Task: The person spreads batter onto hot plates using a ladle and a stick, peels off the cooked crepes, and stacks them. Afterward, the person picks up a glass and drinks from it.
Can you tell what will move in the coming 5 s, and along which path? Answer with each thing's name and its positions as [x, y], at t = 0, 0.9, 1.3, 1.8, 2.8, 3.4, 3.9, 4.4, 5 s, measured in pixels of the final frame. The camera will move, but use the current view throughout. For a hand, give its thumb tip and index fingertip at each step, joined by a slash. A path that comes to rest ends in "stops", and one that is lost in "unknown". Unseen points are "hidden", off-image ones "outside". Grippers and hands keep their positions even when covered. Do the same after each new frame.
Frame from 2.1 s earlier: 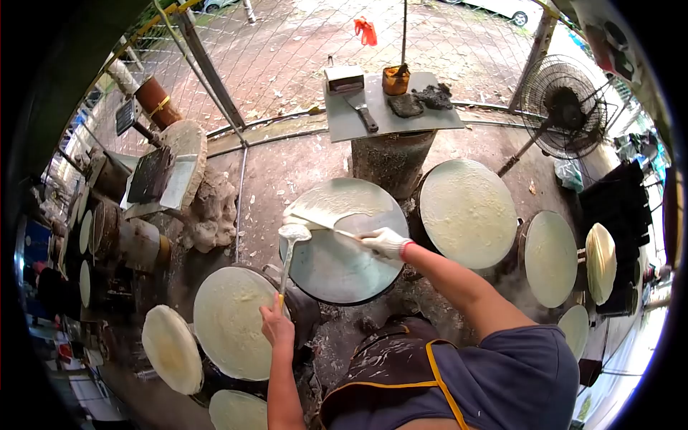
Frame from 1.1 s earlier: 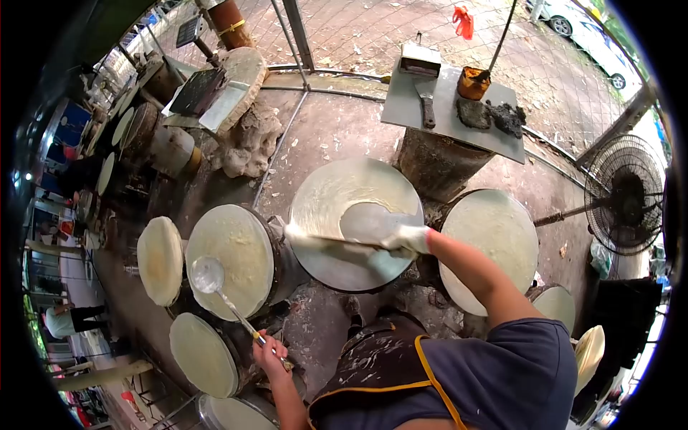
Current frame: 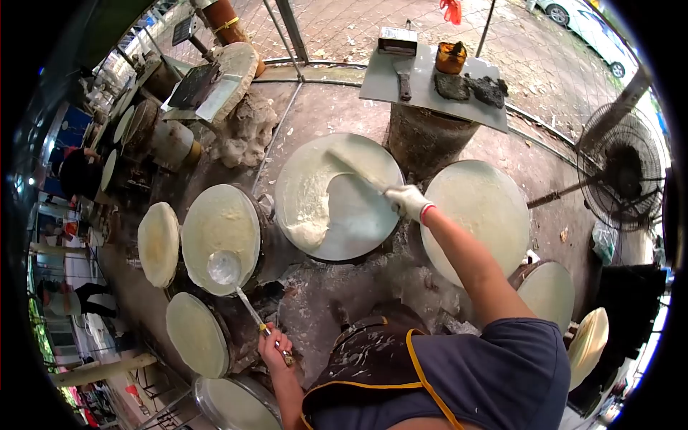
long-handled metal ladle: [243, 297] [219, 329] [229, 329] [273, 330] [277, 302] [301, 294] [310, 287] [315, 256] [249, 348]
long flat spreading stick: [363, 176] [287, 266] [313, 268] [378, 250] [372, 223] [364, 209] [362, 202] [354, 241] [324, 299]
left hand: [274, 332]/[271, 324] [228, 365]/[232, 360] [238, 368]/[241, 360] [289, 370]/[291, 365] [292, 345]/[291, 341] [306, 333]/[308, 328] [314, 322]/[318, 322] [321, 289]/[323, 295] [266, 380]/[267, 376]
right hand: [386, 193]/[383, 194] [286, 292]/[293, 286] [319, 302]/[321, 298] [387, 284]/[388, 280] [388, 250]/[388, 238] [387, 235]/[385, 227] [385, 223]/[381, 219] [383, 275]/[378, 266] [327, 313]/[328, 303]

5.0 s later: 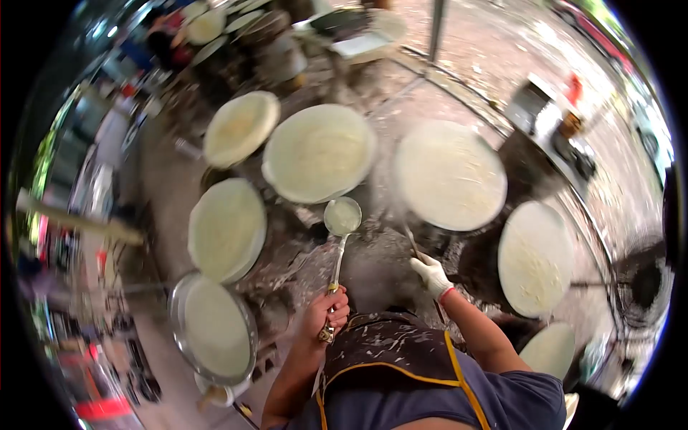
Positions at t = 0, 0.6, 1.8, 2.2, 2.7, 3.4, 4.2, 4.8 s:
long-handled metal ladle: [341, 249] [175, 291] [216, 211] [207, 220] [189, 266] [178, 279] [193, 341] [204, 341]
long flat spreading stick: [414, 247] [228, 180] [354, 93] [360, 108] [200, 57] [188, 141] [204, 280] [208, 334]
thin round crepe: [227, 230] [222, 232] [316, 149] [311, 149] hidden hidden hidden hidden
thin round crepe: [319, 153] [319, 153] hidden hidden [249, 120] [219, 124] [241, 130] [241, 130]
left hand: [336, 293]/[340, 290] [184, 312]/[185, 309] [214, 241]/[218, 240] [209, 249]/[209, 252] [195, 286]/[198, 283] [186, 289]/[188, 288] [206, 348]/[208, 348] [216, 350]/[217, 352]
right hand: [413, 260]/[411, 254] [236, 200]/[247, 199] [358, 120]/[367, 123] [352, 133]/[353, 132] [214, 93]/[221, 89] [209, 121]/[211, 120] [211, 280]/[213, 277] [211, 332]/[216, 335]

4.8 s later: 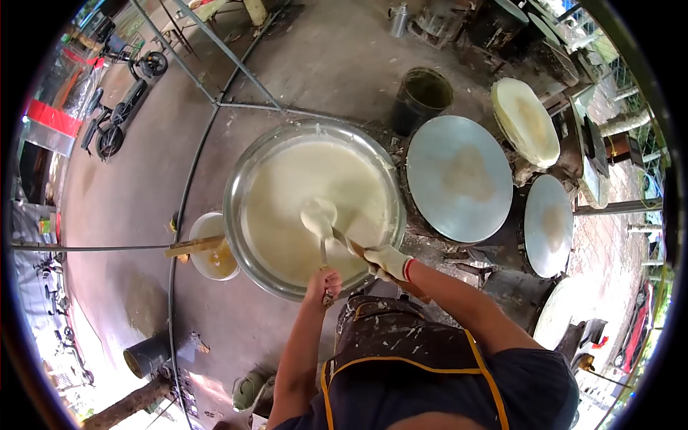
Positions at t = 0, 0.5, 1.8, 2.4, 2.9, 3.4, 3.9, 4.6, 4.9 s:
long-handled metal ladle: [321, 239] [297, 165] [569, 242] [571, 206] [565, 198] [554, 195] [550, 177] [532, 227] [530, 251]
long flat spreading stick: [353, 246] [428, 207] [571, 270] [580, 243] [571, 241] [580, 224] [584, 230] [571, 252] [562, 238]
left hand: [332, 267]/[331, 269] [323, 258]/[315, 258] [554, 254]/[556, 248] [553, 211]/[556, 206] [539, 192]/[554, 188] [527, 196]/[542, 190] [532, 218]/[534, 209] [520, 268]/[517, 262] [515, 297]/[514, 288]
right hand: [365, 253]/[363, 259] [447, 223]/[425, 226] [558, 290]/[559, 288] [573, 260]/[568, 256] [562, 254]/[560, 251] [576, 246]/[571, 245] [578, 249]/[574, 245] [576, 269]/[574, 274] [568, 253]/[565, 257]

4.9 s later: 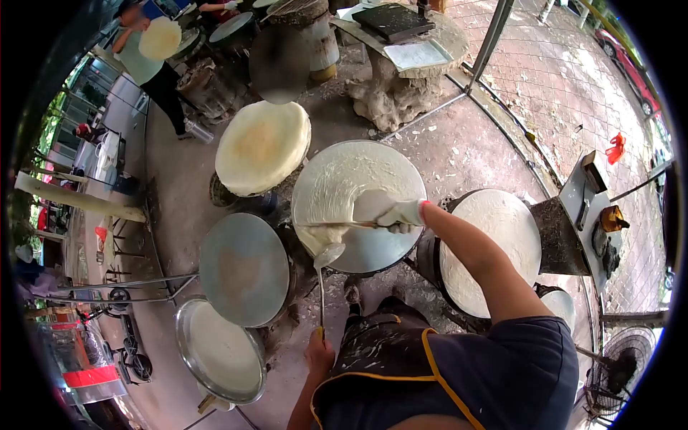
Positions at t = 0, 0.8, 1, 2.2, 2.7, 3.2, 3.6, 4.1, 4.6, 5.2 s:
long-handled metal ladle: [320, 279] [304, 278] [250, 279] [219, 330] [296, 336] [314, 322] [295, 314] [281, 310] [320, 311] [329, 268]
long flat spreading stick: [346, 225] [373, 247] [349, 285] [321, 292] [401, 266] [384, 290] [415, 206] [393, 231] [410, 204] [416, 251]
left hand: [326, 340]/[321, 332] [307, 333]/[300, 328] [267, 337]/[266, 335] [241, 373]/[240, 370] [309, 383]/[315, 378] [325, 372]/[326, 367] [299, 363]/[303, 360] [287, 353]/[291, 350] [322, 350]/[325, 351] [344, 307]/[341, 310]
right hand: [380, 223]/[383, 229] [404, 268]/[400, 268] [355, 311]/[355, 305] [330, 324]/[331, 319] [408, 299]/[409, 296] [403, 314]/[404, 308] [418, 233]/[419, 232] [396, 261]/[397, 252] [417, 237]/[416, 230] [416, 285]/[411, 281]

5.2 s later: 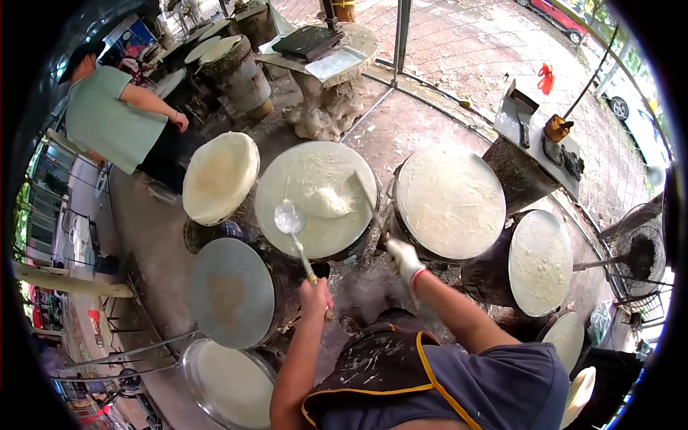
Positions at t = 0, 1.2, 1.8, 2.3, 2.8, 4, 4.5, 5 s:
long-handled metal ladle: [298, 244] [208, 283] [198, 284] [189, 295] [183, 309] [192, 375] [208, 407] [224, 406]
long flat spreading stick: [374, 212] [269, 255] [235, 280] [220, 281] [205, 285] [206, 294] [225, 317] [229, 310]
left hand: [324, 277]/[322, 282] [246, 318]/[244, 320] [214, 316]/[208, 311] [204, 330]/[191, 318] [197, 348]/[185, 333] [222, 386]/[216, 383] [239, 407]/[234, 405] [252, 406]/[247, 404]
right hand: [385, 241]/[381, 241] [299, 281]/[297, 270] [246, 295]/[249, 289] [236, 303]/[239, 299] [220, 296]/[222, 293] [216, 290]/[219, 290] [242, 293]/[247, 292] [242, 283]/[245, 283]

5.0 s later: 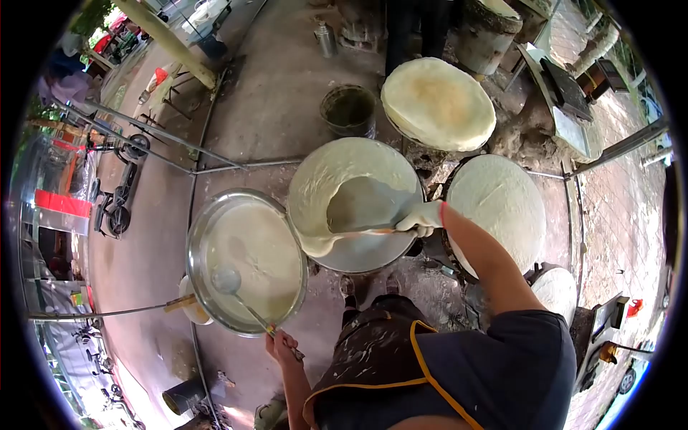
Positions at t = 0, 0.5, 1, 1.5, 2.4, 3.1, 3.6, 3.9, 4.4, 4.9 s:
long-handled metal ladle: [245, 304] [256, 316] [232, 317] [219, 331] [278, 333] [335, 323] [310, 309] [293, 306] [287, 299] [289, 299]
long flat spreading stick: [360, 232] [382, 206] [320, 297] [307, 285] [377, 277] [388, 276] [407, 211] [394, 238] [395, 244] [392, 221]
left hand: [280, 330]/[274, 322] [286, 343]/[280, 334] [245, 349]/[246, 339] [227, 362]/[231, 359] [283, 368]/[288, 363] [338, 367]/[341, 359] [312, 353]/[315, 345] [296, 348]/[300, 340] [287, 339]/[292, 332] [291, 338]/[295, 330]
right hand: [403, 227]/[406, 229] [396, 218]/[400, 224] [327, 319]/[326, 321] [302, 299]/[305, 293] [378, 301]/[380, 302] [408, 302]/[411, 297] [413, 242]/[417, 228] [395, 263]/[394, 251] [388, 280]/[391, 270] [401, 241]/[402, 233]

